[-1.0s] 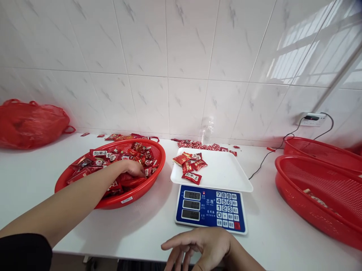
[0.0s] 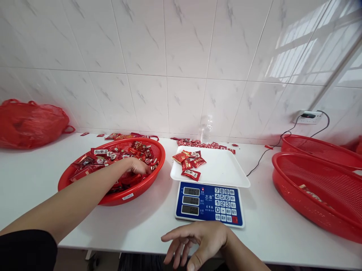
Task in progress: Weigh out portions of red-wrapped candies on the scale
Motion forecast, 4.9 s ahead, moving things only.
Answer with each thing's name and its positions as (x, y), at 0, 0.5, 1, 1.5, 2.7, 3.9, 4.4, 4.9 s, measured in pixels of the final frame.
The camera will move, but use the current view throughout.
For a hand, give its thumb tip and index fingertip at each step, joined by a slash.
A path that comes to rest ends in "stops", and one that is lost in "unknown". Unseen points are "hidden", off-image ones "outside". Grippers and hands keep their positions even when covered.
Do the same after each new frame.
small red-wrapped candy: hidden hidden hidden (145, 142) (168, 163) (166, 171) stops
left hand: (143, 180)/(147, 181) (142, 182)/(144, 184) (150, 167)/(151, 164) (153, 146)/(149, 145) (176, 163)/(178, 160) (170, 170)/(173, 169) (171, 171)/(174, 170) (168, 169)/(168, 167)
right hand: outside/(160, 243) outside/(161, 242) outside/(161, 242) outside/(160, 240) outside/(158, 246) (198, 169)/(195, 159) (199, 169)/(195, 160) (200, 151)/(198, 143)

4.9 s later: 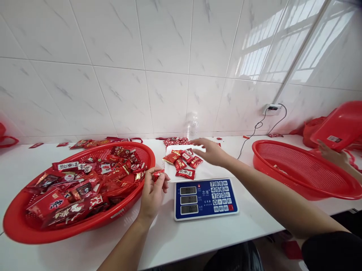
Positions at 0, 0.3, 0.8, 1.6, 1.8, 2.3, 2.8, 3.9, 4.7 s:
small red-wrapped candy: (158, 175) (156, 173) (158, 174) (169, 182) (172, 184) (188, 154) hidden hidden hidden
right hand: (194, 149)/(190, 142) (175, 166)/(172, 157) (177, 175)/(172, 162) (188, 170)/(183, 163) (180, 190)/(176, 181) (190, 155)/(193, 159) (188, 161)/(187, 162) (204, 233)/(209, 241) (199, 239)/(204, 243)

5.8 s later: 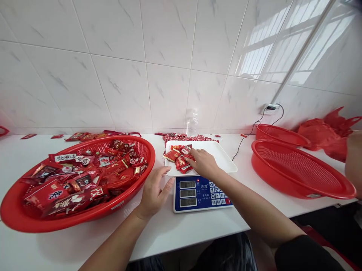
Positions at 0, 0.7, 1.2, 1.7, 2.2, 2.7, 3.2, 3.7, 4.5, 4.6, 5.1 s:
pair of red candy packets: hidden hidden hidden (169, 178) (166, 173) (164, 171) (162, 172) (166, 172) stops
left hand: (172, 179)/(171, 168) (170, 178)/(172, 175) (168, 176)/(171, 171) (174, 179)/(168, 161) (171, 176)/(171, 166) (166, 174)/(166, 165) (165, 173)/(165, 165) (164, 173)/(168, 164) (150, 169)/(165, 164) (151, 170)/(165, 164) (154, 168)/(168, 164)
right hand: (188, 159)/(189, 156) (180, 166)/(180, 164) (177, 167)/(181, 159) (179, 175)/(177, 161) (172, 175)/(173, 163) (192, 170)/(187, 173) (198, 150)/(192, 149) (215, 145)/(214, 128) (167, 159)/(169, 149) (173, 165)/(170, 155) (186, 164)/(185, 151)

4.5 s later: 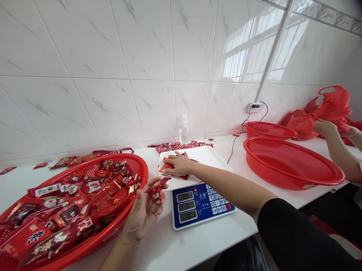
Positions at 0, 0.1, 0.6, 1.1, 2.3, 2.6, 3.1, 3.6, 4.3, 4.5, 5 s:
pile of red-wrapped candies: (176, 167) (177, 168) (179, 165) (181, 164) (175, 166) (173, 167) (176, 163) (250, 134) (270, 160) stops
pair of red candy packets: (158, 191) (158, 192) (159, 191) (159, 191) (161, 195) (162, 195) (162, 195) (162, 192) (183, 160) (182, 168) (186, 163)
left hand: (142, 190)/(158, 180) (143, 191)/(159, 180) (145, 188)/(161, 180) (146, 187)/(161, 180) (151, 188)/(162, 184) (150, 190)/(163, 185) (151, 189)/(163, 184) (157, 190)/(166, 182) (188, 164)/(186, 155) (185, 166)/(183, 154) (195, 167)/(187, 157)
right hand: (161, 173)/(163, 162) (168, 179)/(165, 169) (182, 176)/(180, 161) (186, 162)/(189, 159) (171, 173)/(170, 158) (165, 175)/(167, 166) (170, 165)/(174, 161) (244, 135)/(246, 134) (188, 240)/(184, 236) (175, 260)/(172, 253) (187, 259)/(180, 257)

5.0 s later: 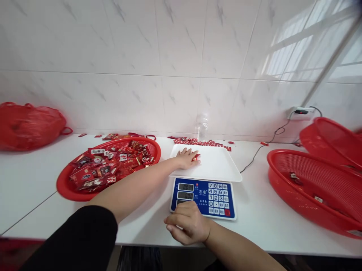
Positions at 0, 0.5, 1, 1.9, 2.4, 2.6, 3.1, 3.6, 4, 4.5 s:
handful of red-wrapped candies: hidden hidden hidden (149, 164) (143, 146) (156, 141) (183, 146) (183, 150) (183, 155) (184, 156)
square red candy packet: hidden hidden hidden hidden hidden (155, 152) (184, 175) stops
right hand: (169, 231)/(164, 227) (170, 235)/(163, 233) (169, 233)/(163, 232) (168, 228)/(164, 227) (170, 226)/(164, 225) (169, 226)/(165, 225) (169, 224)/(166, 222) (169, 225)/(165, 222) (169, 223)/(166, 220) (169, 222)/(166, 220)

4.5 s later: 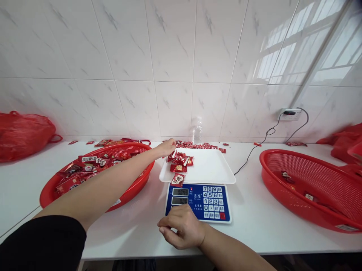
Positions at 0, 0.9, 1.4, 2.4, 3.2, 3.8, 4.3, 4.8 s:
handful of red-wrapped candies: (178, 161) (178, 161) (178, 161) (178, 161) (178, 161) (174, 161) (174, 164) (189, 154)
square red candy packet: (178, 180) (178, 178) (167, 177) (167, 155) (143, 213) (143, 217) (145, 218) (145, 220)
left hand: (175, 149)/(176, 147) (184, 174)/(179, 168) (168, 178)/(168, 175) (171, 161)/(174, 146) (152, 203)/(153, 195) (153, 210)/(154, 205) (153, 212)/(155, 207) (154, 213)/(156, 209)
right hand: (162, 231)/(159, 229) (161, 235)/(159, 232) (161, 235)/(159, 232) (160, 240)/(159, 235) (161, 206)/(158, 198) (165, 168)/(169, 153) (168, 166)/(172, 159) (180, 151)/(182, 150)

